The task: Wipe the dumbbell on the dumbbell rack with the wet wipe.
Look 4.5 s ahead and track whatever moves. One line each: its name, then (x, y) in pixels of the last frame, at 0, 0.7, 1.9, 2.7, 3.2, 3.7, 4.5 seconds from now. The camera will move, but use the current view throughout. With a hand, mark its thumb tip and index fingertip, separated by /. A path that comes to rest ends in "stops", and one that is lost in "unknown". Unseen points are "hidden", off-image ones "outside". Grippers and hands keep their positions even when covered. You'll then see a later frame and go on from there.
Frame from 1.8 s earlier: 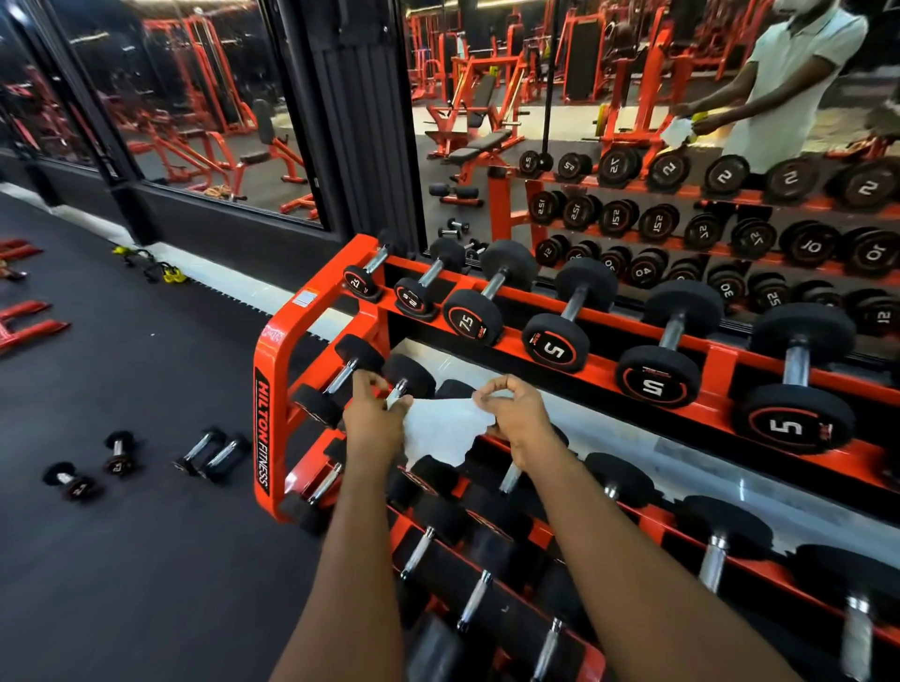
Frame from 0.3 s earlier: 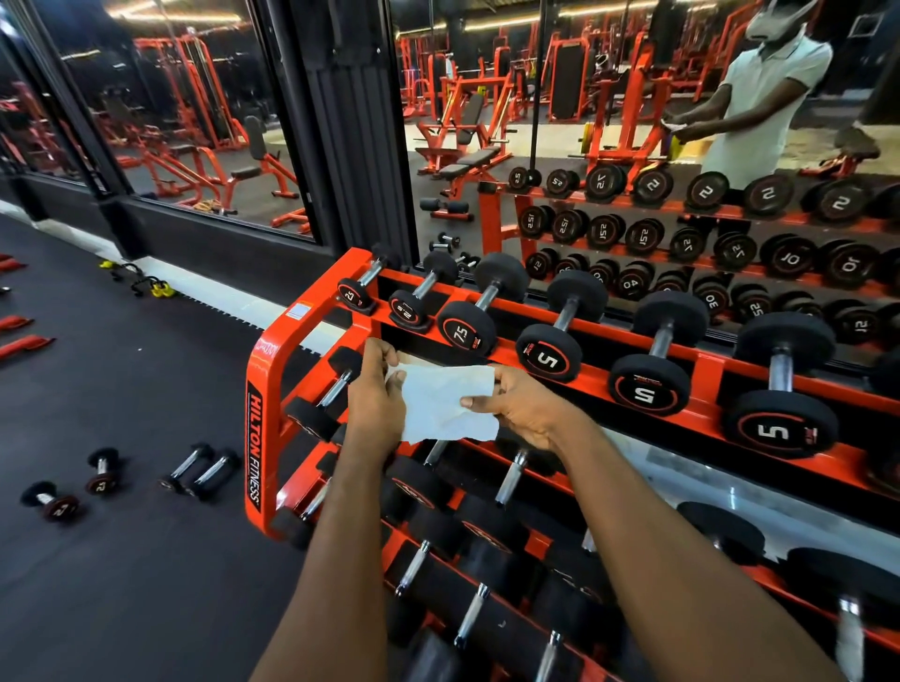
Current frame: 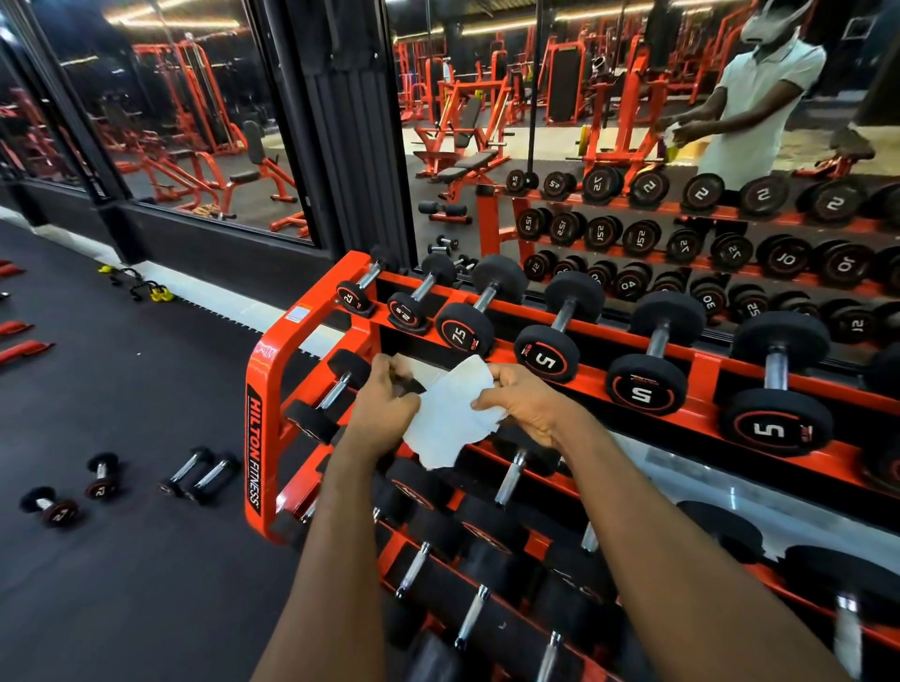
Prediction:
white wet wipe: (450, 412) (488, 415) (448, 412) (502, 440) (487, 465) (492, 473) (498, 486)
left hand: (410, 402)/(412, 375) (459, 415)/(453, 393) (440, 409)/(439, 388) (459, 424)/(471, 411) (507, 514)/(463, 490) (504, 529)/(459, 488) (503, 529)/(461, 489)
right hand: (472, 407)/(461, 389) (497, 398)/(492, 384) (452, 420)/(458, 419) (503, 439)/(508, 431) (502, 469)/(484, 465) (517, 493)/(507, 491) (512, 504)/(491, 501)

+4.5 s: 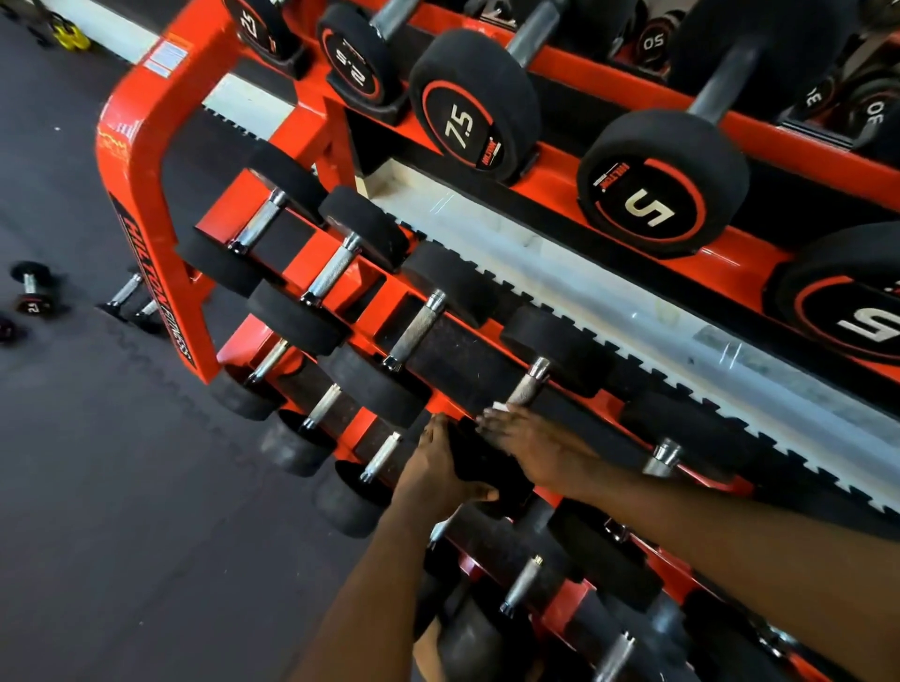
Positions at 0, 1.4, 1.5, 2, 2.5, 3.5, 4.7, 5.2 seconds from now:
white wet wipe: (499, 409) (517, 391) (515, 440) (522, 438) (535, 399) hidden (397, 332) (401, 331)
left hand: (495, 493)/(439, 411) (496, 496)/(436, 411) (497, 497)/(436, 411) (498, 498)/(435, 410) (497, 496)/(435, 410) (496, 498)/(435, 414) (411, 419)/(331, 343) (408, 417)/(330, 341)
right hand: (517, 444)/(484, 428) (538, 401)/(518, 394) (525, 423)/(512, 414) (509, 421)/(511, 425) (537, 405)/(531, 396) (508, 430)/(494, 422) (409, 338)/(398, 339) (419, 337)/(403, 327)

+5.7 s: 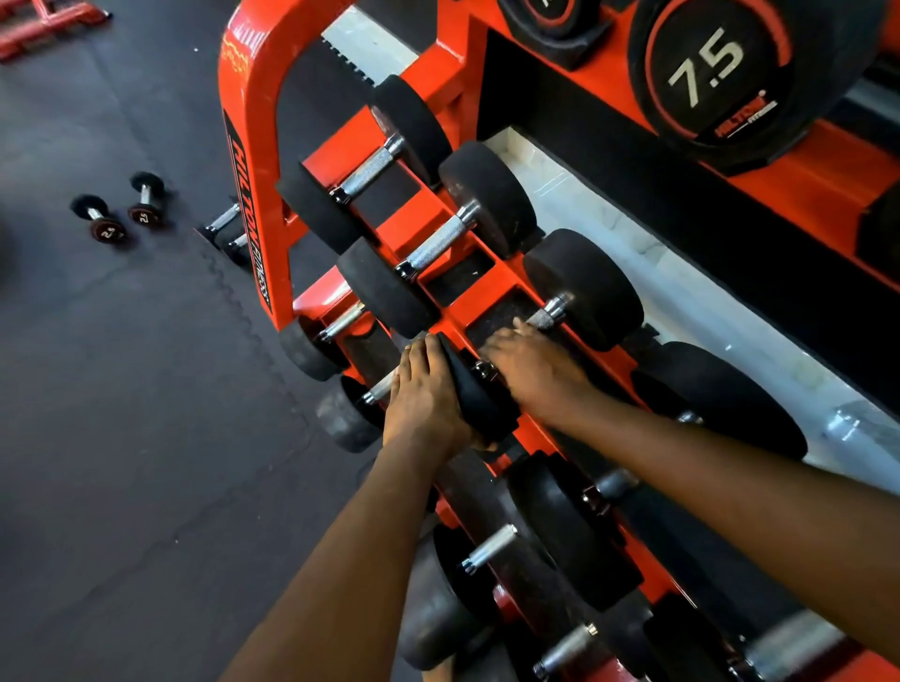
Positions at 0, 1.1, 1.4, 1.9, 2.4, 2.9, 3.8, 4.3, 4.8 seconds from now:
white wet wipe: hidden (547, 375) (561, 332) (518, 368) (526, 368) (516, 376) (544, 342) (537, 299) (512, 299)
right hand: (500, 359)/(484, 352) (560, 392)/(554, 356) (540, 330)/(538, 318) (524, 363)/(511, 354) (527, 353)/(524, 355) (522, 374)/(515, 367) (549, 347)/(550, 324) (539, 337)/(524, 313) (536, 341)/(516, 319)

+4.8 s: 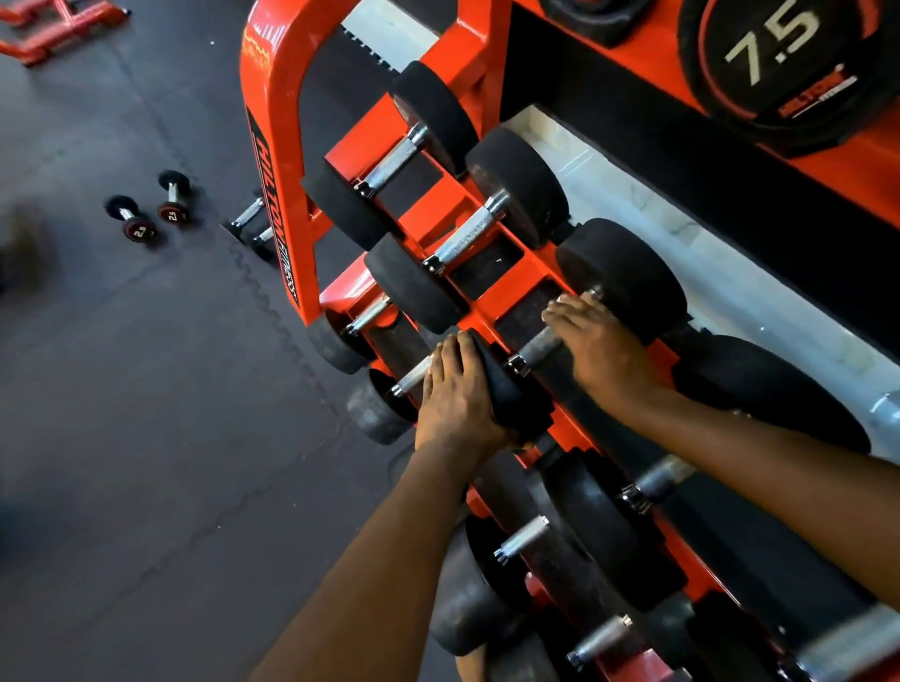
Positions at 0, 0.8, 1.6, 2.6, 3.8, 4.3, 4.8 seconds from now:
white wet wipe: (546, 293) (503, 295) (438, 238) hidden (489, 236) (496, 219) (452, 271)
left hand: (533, 441)/(459, 326) (423, 315)/(386, 263) (426, 317)/(375, 236) stops
right hand: (570, 335)/(549, 313) (519, 291)/(502, 278) (457, 255)/(438, 246) (470, 223)/(464, 217) (485, 233)/(484, 224) (490, 224)/(485, 216) (455, 275)/(442, 266)

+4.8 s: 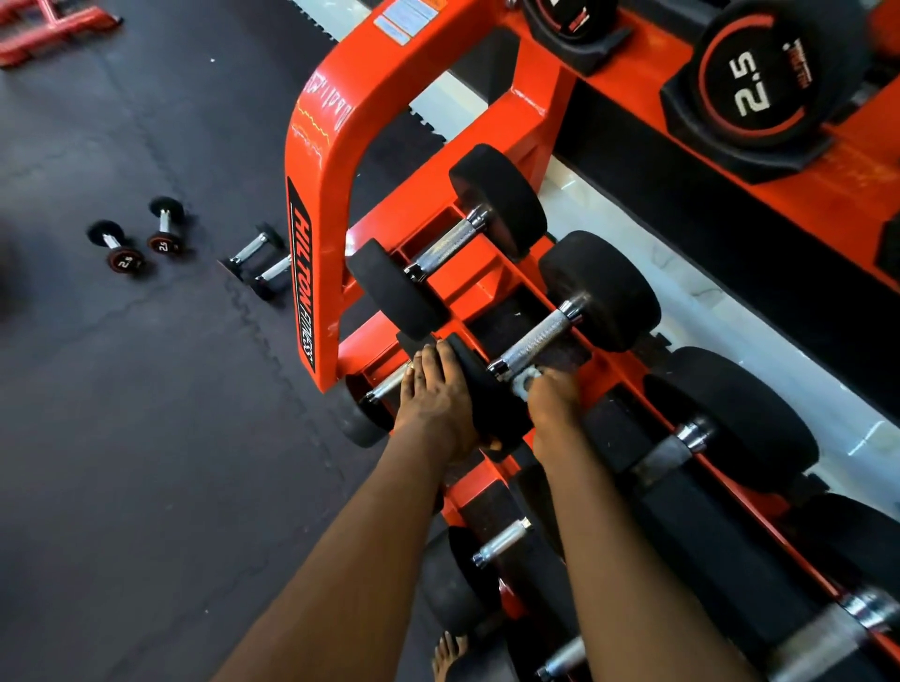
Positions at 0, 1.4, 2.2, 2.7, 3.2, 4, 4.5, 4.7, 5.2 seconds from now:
white wet wipe: (525, 381) hidden (500, 312) (409, 245) (412, 245) (418, 244) (456, 250) (463, 218) (434, 234)
left hand: (503, 443)/(435, 338) (503, 443)/(434, 336) (465, 380)/(429, 333) (415, 302)/(363, 233) (407, 319)/(365, 234) stops
right hand: (526, 383)/(515, 378) (520, 358)/(513, 357) (524, 317)/(499, 299) (414, 261)/(409, 261) (453, 238)/(444, 240) (454, 272)/(421, 246) (453, 262)/(457, 250) (462, 230)/(455, 222) (433, 254)/(424, 235)

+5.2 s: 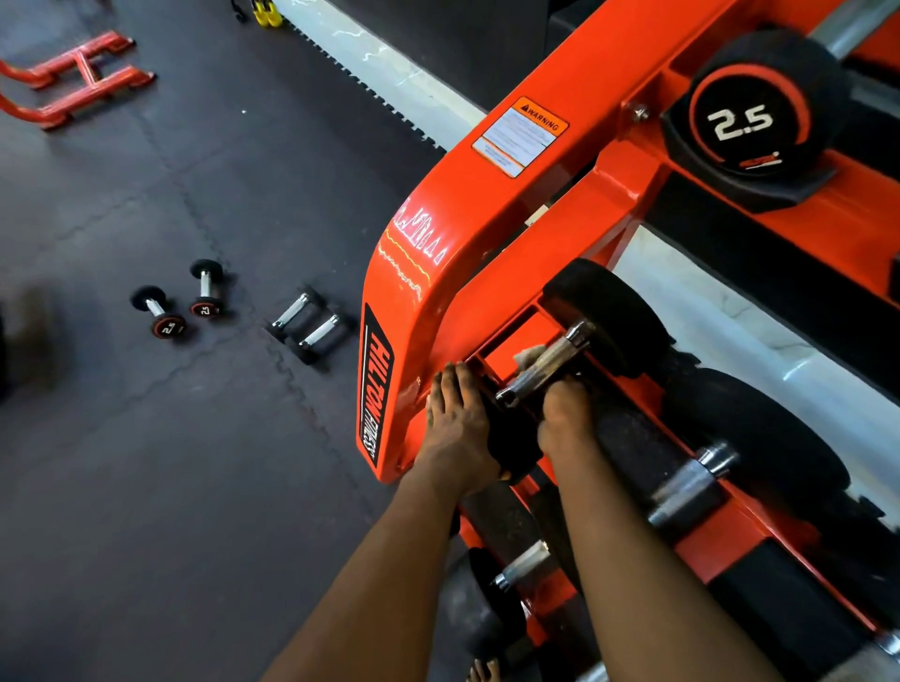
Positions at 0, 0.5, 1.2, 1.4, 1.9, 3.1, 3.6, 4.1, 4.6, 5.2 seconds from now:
white wet wipe: (530, 357) (524, 368) (543, 339) (534, 357) (509, 407) (445, 503) (455, 472) (450, 470) hidden hidden
left hand: (512, 473)/(455, 360) (512, 474)/(454, 361) (513, 474)/(454, 360) (513, 472)/(453, 360) (512, 469)/(453, 359) (435, 562)/(399, 478) stops
right hand: (529, 379)/(519, 360) (529, 392)/(513, 373) (565, 363)/(543, 346) (518, 398)/(504, 394) (534, 413)/(510, 399) (459, 513)/(442, 500) (460, 489)/(445, 470) (464, 484)/(447, 471) (459, 494)/(435, 485) (447, 496)/(445, 496)

